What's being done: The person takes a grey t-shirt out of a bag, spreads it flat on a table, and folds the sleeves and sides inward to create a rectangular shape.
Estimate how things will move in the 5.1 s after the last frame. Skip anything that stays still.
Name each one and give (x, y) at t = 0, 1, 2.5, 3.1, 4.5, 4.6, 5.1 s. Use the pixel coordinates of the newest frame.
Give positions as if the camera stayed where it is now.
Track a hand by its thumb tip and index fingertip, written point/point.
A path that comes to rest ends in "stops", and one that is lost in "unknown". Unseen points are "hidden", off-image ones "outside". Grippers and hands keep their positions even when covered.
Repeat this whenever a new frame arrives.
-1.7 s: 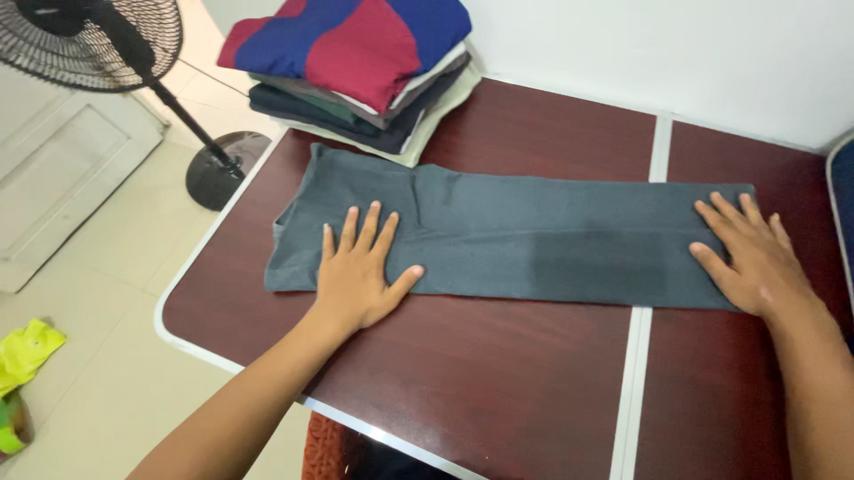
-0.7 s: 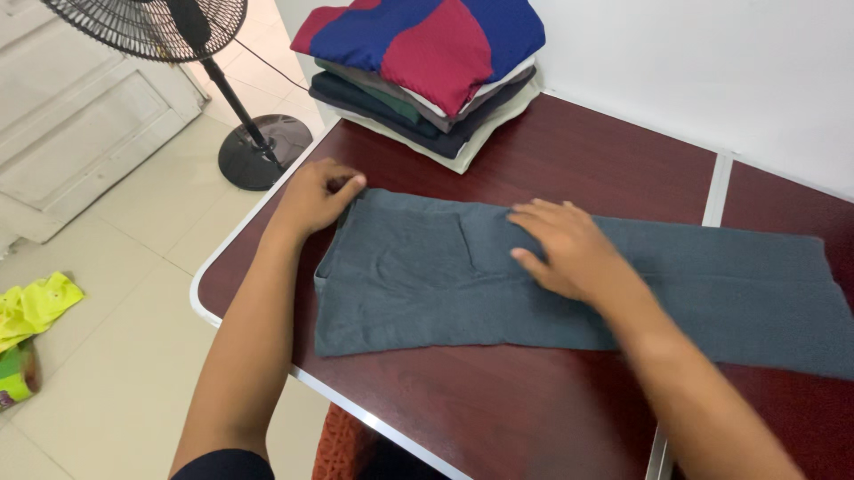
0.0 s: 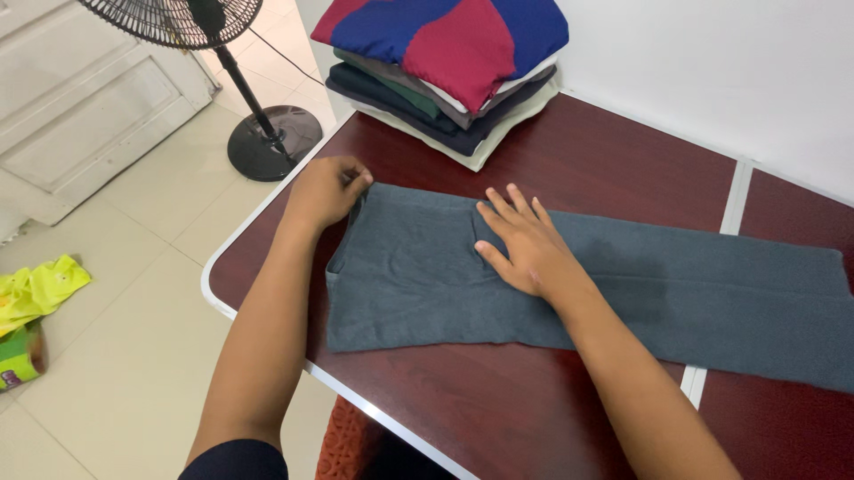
grey t-shirt: (580, 287) (579, 290) (575, 283) (589, 282) (552, 269) (547, 269) (567, 271)
left hand: (368, 178)/(363, 176) (390, 204)/(355, 206) (397, 233)/(380, 204) (429, 308)/(410, 227) (699, 319)/(715, 259) (738, 313)/(749, 258) (802, 338)/(803, 276)
right hand: (479, 247)/(480, 207) (465, 240)/(478, 237) (430, 253)/(436, 209) (456, 269)/(472, 209) (805, 274)/outside (811, 276)/outside (826, 297)/outside

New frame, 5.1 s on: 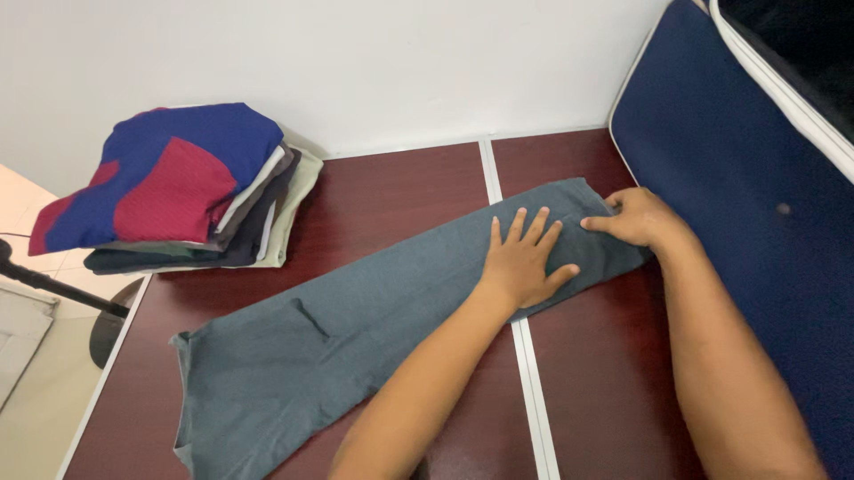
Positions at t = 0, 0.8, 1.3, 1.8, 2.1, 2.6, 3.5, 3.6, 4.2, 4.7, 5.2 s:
grey t-shirt: (407, 309) (342, 339) (306, 366) (404, 330) (445, 295) (436, 311) (444, 302) (440, 297) (426, 293) stops
left hand: (576, 272)/(556, 223) (290, 377)/(264, 327) (292, 403)/(239, 355) (380, 366)/(352, 302) (398, 261)/(387, 211) (402, 253)/(384, 258) (395, 299)/(385, 297) (389, 293)/(378, 289) (384, 295)/(362, 314) (375, 279)/(362, 290) (381, 276)/(362, 273)
right hand: (585, 226)/(605, 210) (428, 269)/(424, 244) (328, 345)/(331, 311) (464, 314)/(458, 281) (502, 298)/(515, 279) (479, 290)/(489, 267) (490, 262)/(502, 257) (486, 264)/(498, 257) (475, 274)/(474, 264) (476, 265)/(473, 260) (476, 262)/(472, 248)

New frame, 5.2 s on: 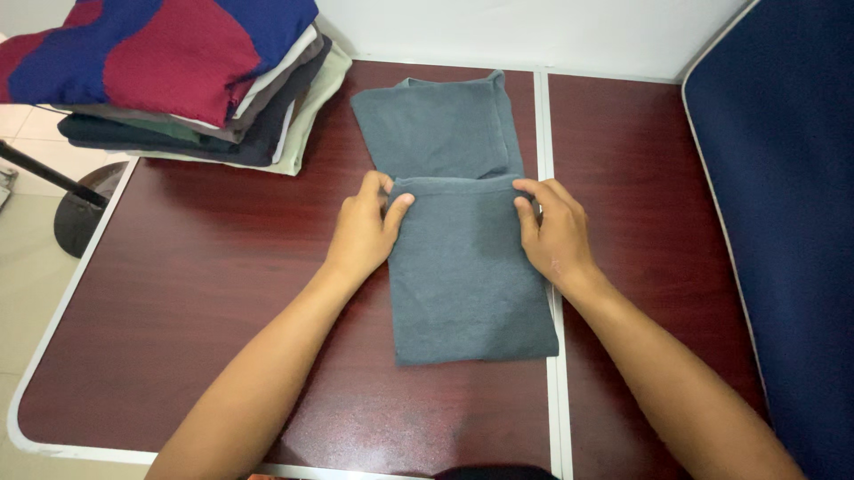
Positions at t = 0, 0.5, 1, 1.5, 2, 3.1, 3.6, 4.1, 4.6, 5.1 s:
grey t-shirt: (456, 220) (456, 216) (453, 215) (444, 214) (450, 200) stops
left hand: (410, 196)/(389, 189) (407, 197)/(377, 157) (401, 197)/(359, 145) (471, 334)/(454, 211) (439, 257)/(409, 177) (449, 291)/(419, 197) (448, 256)/(432, 187) (452, 259)/(444, 189) (440, 243)/(430, 175) (431, 248)/(424, 188)
right hand: (518, 198)/(516, 182) (520, 196)/(520, 182) (514, 200)/(516, 177) (443, 274)/(460, 214) (484, 235)/(516, 182) (466, 250)/(476, 194) (455, 239)/(473, 180) (450, 243)/(460, 180) (466, 227)/(481, 167) (488, 223)/(503, 173)

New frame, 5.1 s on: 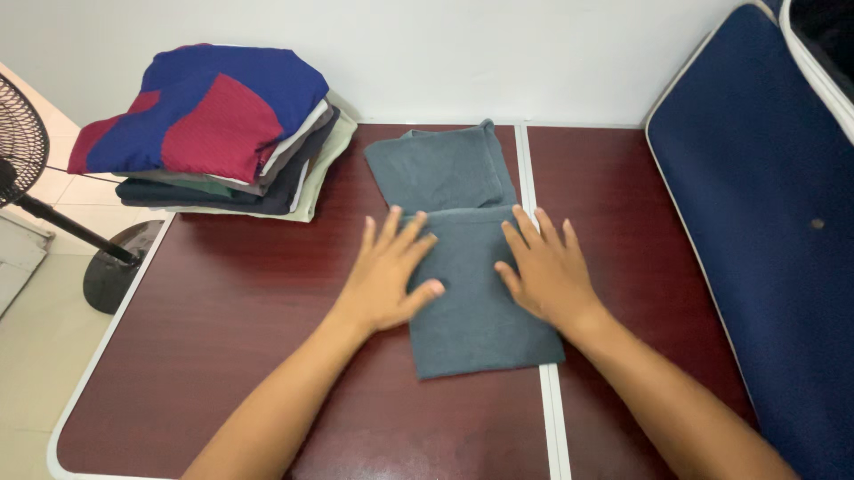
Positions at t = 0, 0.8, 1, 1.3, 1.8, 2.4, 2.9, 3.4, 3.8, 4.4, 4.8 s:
grey t-shirt: (463, 251) (457, 257) (462, 254) (473, 290) (480, 313) (485, 309) (486, 311) (487, 308) (486, 312) (481, 310) (479, 306)
left hand: (442, 297)/(434, 242) (436, 409)/(449, 340) (446, 386)/(444, 359) (445, 444)/(438, 419) (443, 254)/(439, 243) (467, 265)/(458, 262) (491, 278)/(485, 269) (487, 261)/(479, 254) (482, 287)/(456, 265) (434, 305)/(425, 284) (425, 292)/(433, 263)
right hand: (494, 272)/(505, 226) (491, 333)/(483, 276) (492, 344)/(486, 287) (495, 364)/(499, 330) (494, 255)/(504, 245) (517, 262)/(517, 256) (514, 276)/(518, 264) (494, 269)/(507, 261) (501, 257)/(530, 267) (500, 276)/(515, 270) (508, 255)/(523, 250)

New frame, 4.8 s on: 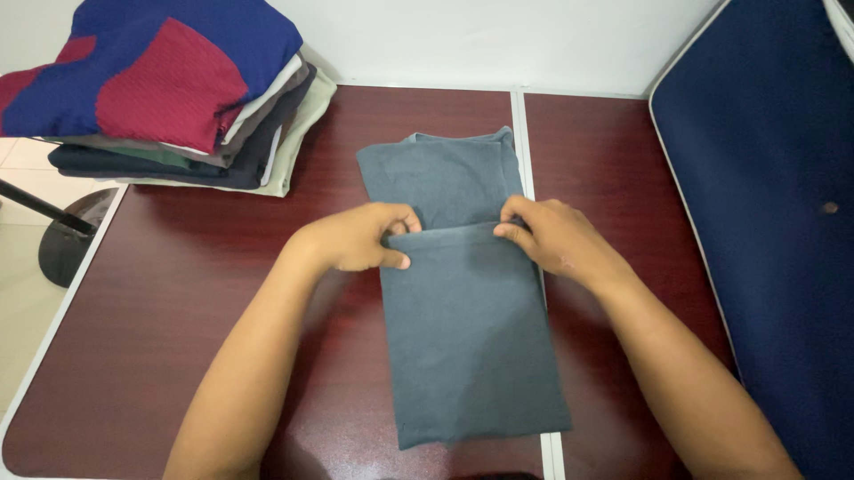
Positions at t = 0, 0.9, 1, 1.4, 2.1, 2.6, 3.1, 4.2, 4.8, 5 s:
grey t-shirt: (463, 284) (463, 287) (461, 282) (463, 278) (463, 278) (455, 276) (447, 234) (456, 188) (449, 191) (443, 190)
left hand: (406, 268)/(414, 237) (441, 206)/(424, 168) (448, 198)/(427, 160) (438, 189)/(416, 151) (424, 359)/(418, 327) (429, 420)/(431, 390) (404, 249)/(397, 245) (404, 147)/(370, 121) (458, 150)/(429, 125) (444, 157)/(406, 129)
right hand: (494, 230)/(510, 225) (443, 226)/(457, 184) (429, 207)/(439, 162) (457, 183)/(487, 140) (478, 331)/(490, 294) (496, 427)/(475, 375) (526, 267)/(515, 229) (492, 155)/(504, 113) (447, 174)/(474, 127) (459, 169)/(490, 132)

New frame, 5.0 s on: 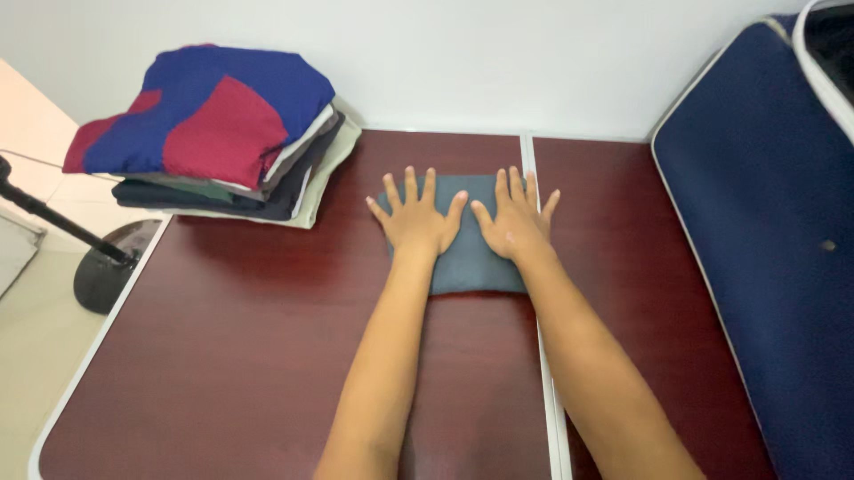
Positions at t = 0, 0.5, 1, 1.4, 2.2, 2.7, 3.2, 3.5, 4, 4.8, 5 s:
grey t-shirt: (460, 233) (460, 233) (460, 233) (460, 233) (460, 233) (454, 219) (498, 202) (585, 184) (459, 237) (456, 235) (454, 229)
left hand: (462, 194)/(425, 167) (406, 183)/(375, 157) (479, 220)/(462, 182) (478, 220)/(439, 186) (444, 207)/(413, 179) (417, 195)/(381, 173) (418, 195)/(385, 178) (419, 197)/(385, 180) (400, 182)/(386, 174) (394, 180)/(385, 166) (387, 174)/(381, 158)
right hand: (476, 204)/(505, 169) (471, 202)/(504, 162) (445, 228)/(470, 176) (460, 213)/(499, 177) (492, 206)/(526, 165) (497, 204)/(520, 182) (549, 165)/(560, 139) (595, 142)/(610, 93) (409, 232)/(413, 208) (522, 174)/(526, 169) (524, 163)/(525, 159)

